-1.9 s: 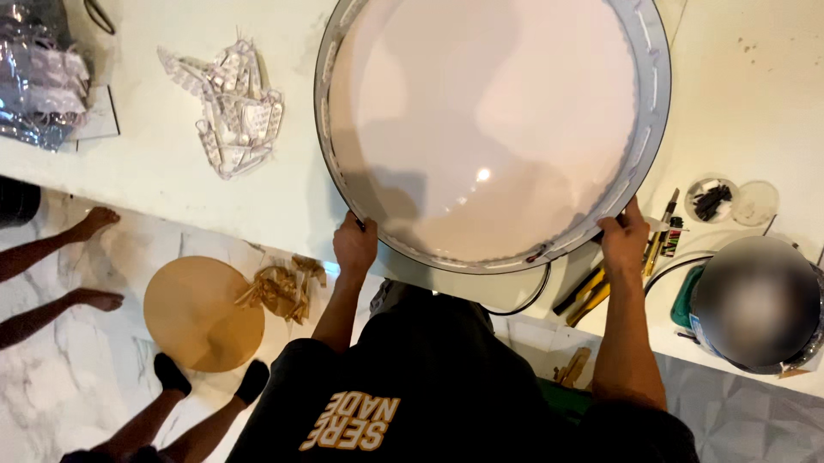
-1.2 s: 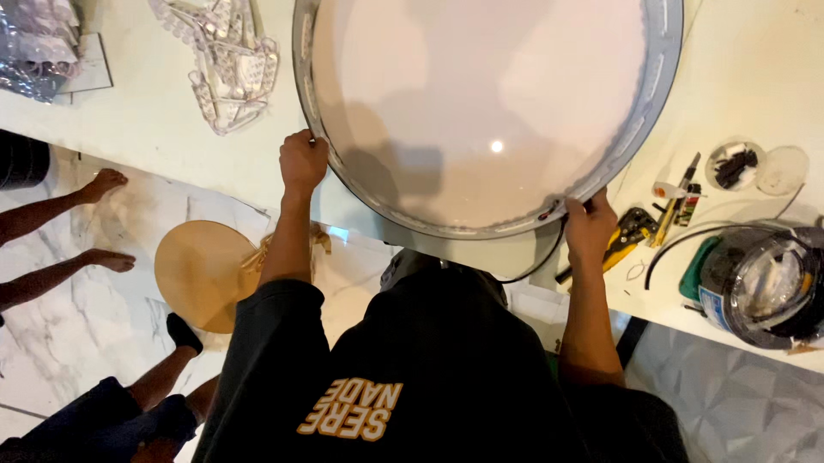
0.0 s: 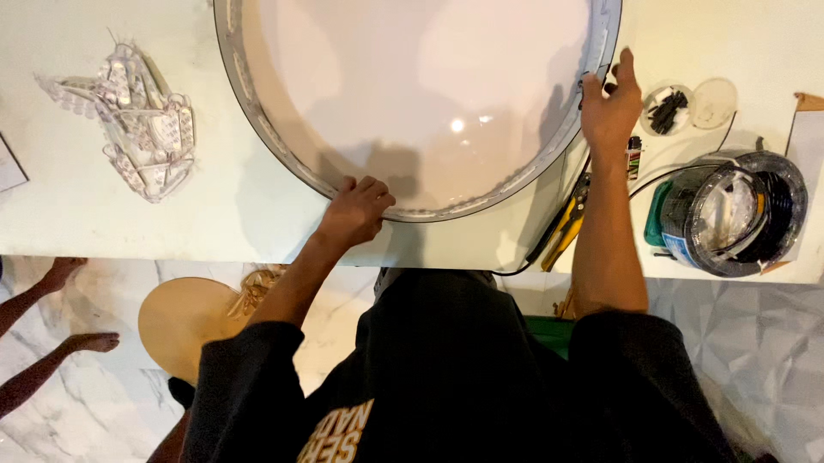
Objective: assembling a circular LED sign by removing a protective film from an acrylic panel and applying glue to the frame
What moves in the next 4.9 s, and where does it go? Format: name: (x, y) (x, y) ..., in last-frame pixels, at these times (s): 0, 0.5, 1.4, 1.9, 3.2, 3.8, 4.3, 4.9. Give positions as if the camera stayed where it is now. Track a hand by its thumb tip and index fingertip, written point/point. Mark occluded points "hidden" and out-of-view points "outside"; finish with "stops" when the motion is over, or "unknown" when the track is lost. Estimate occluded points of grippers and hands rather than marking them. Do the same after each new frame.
round LED sign with grey rim: (417, 28) (407, 17) (412, 84) stops
small white glue bottle: (606, 150) (606, 150) (613, 164) (466, 166) (417, 176) (410, 177) stops
right hand: (592, 73)/(627, 47) (566, 201)/(580, 187) (608, 154)/(615, 146) (452, 185)/(460, 161) (417, 177)/(411, 175) (410, 179)/(402, 176) stops

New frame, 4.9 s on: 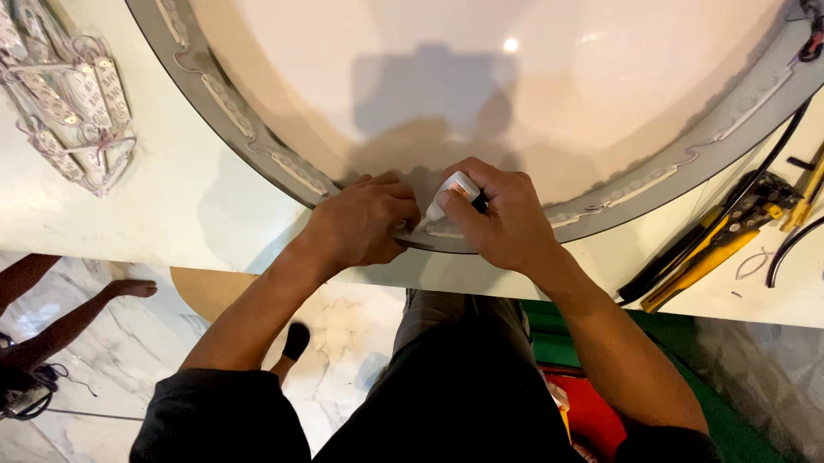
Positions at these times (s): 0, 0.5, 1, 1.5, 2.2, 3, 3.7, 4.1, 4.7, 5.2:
small white glue bottle: (452, 197) (468, 187) (534, 183) (699, 267) (775, 296) outside outside stops
right hand: (452, 195)/(442, 196) (467, 178)/(454, 179) (553, 180)/(527, 164) (693, 294)/(705, 254) (757, 316)/(773, 272) outside (447, 270)/(450, 220) (435, 262)/(433, 211) stops

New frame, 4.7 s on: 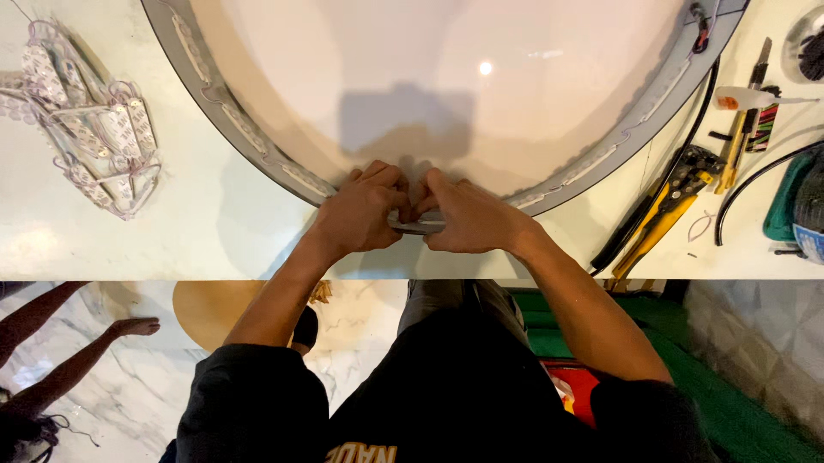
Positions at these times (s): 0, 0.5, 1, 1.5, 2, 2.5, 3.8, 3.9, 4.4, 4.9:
round LED sign with grey rim: (438, 19) (438, 19) (438, 19) (438, 19) (438, 19) (438, 19) outside outside outside outside
left hand: (395, 226)/(398, 222) (391, 225)/(396, 224) (394, 226)/(396, 223) (396, 225)/(396, 225) (397, 226)/(400, 224) (396, 226)/(397, 223) (301, 147)/(255, 137) (299, 157)/(255, 138) (290, 157)/(248, 128) (348, 176)/(302, 141)
right hand: (427, 239)/(426, 203) (428, 242)/(425, 205) (428, 242)/(423, 203) (429, 241)/(420, 203) (428, 239)/(425, 202) (428, 240)/(425, 203) (644, 138)/(689, 117) (646, 133)/(672, 105) (647, 131)/(677, 98) (690, 149)/(714, 113)

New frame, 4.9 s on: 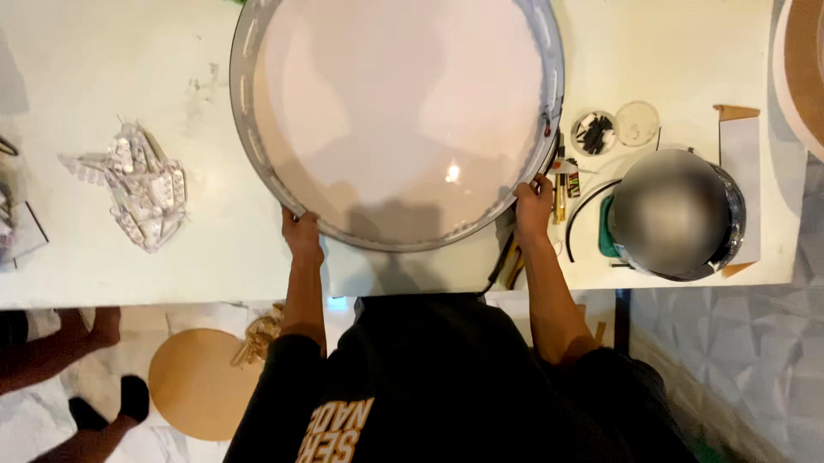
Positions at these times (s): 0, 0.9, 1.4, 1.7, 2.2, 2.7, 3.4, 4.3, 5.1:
small white glue bottle: (564, 167) (564, 167) (570, 171) (597, 171) (618, 162) (626, 164) stops
plastic-wrapped coil of black cable: (676, 215) (676, 215) (676, 215) (676, 215) (676, 215) (688, 219) (689, 237) (405, 261) (236, 256)
left hand: (316, 215)/(287, 194) (369, 232)/(344, 218) (378, 235)/(354, 222) (377, 234)/(354, 220) (377, 235)/(355, 222) (379, 236)/(362, 220) (378, 237)/(359, 224) (384, 298)/(352, 288) (240, 279)/(242, 273)
right hand: (517, 192)/(533, 173) (549, 209)/(555, 205) (570, 186)/(590, 170) (607, 172)/(610, 162) (624, 162)/(622, 153) (657, 215)/(673, 205) (619, 259)/(639, 257) (440, 324)/(435, 316) (509, 257)/(507, 242)

